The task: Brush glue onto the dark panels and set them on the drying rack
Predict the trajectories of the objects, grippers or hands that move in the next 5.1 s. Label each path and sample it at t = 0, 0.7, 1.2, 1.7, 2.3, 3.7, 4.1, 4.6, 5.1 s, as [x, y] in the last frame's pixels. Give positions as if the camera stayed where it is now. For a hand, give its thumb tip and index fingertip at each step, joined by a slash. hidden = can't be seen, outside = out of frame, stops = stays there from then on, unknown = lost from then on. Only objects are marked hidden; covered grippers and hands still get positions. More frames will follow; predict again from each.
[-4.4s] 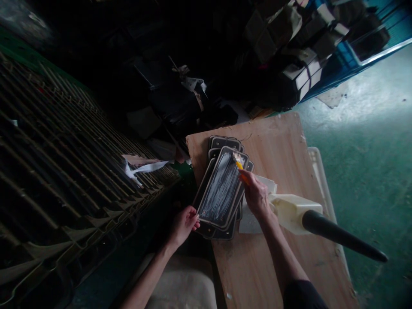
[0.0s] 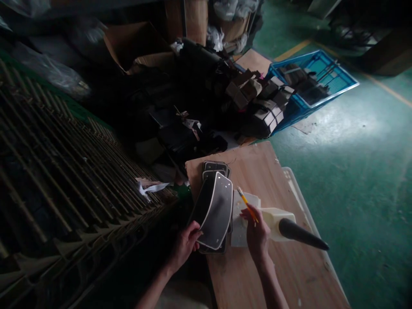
yellow-handled glue brush: [248, 206] [228, 192] [213, 248] [228, 194] [210, 223] [220, 235] [234, 189] [229, 193] [206, 241]
left hand: [201, 230]/[199, 233] [194, 231]/[191, 234] [195, 231]/[191, 234] [195, 232]/[193, 234] stops
right hand: [251, 215]/[247, 206] [231, 205]/[227, 198] [217, 260]/[211, 256] [232, 200]/[228, 196] [218, 230]/[211, 225] [226, 237]/[221, 236] [237, 196]/[234, 192] [232, 203]/[229, 199] [212, 253]/[207, 249]

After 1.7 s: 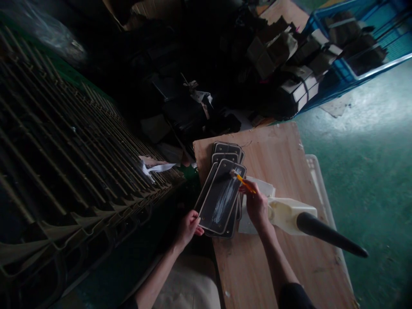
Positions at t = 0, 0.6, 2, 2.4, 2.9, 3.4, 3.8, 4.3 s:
yellow-handled glue brush: [243, 181] [220, 212] [229, 224] [249, 177] [243, 181] [214, 228] [237, 222] [244, 203]
right hand: [247, 189]/[242, 183] [229, 220]/[221, 214] [237, 228]/[231, 226] [252, 185]/[249, 180] [247, 193]/[243, 187] [220, 242]/[214, 237] [245, 229]/[241, 224] [253, 209]/[249, 204]

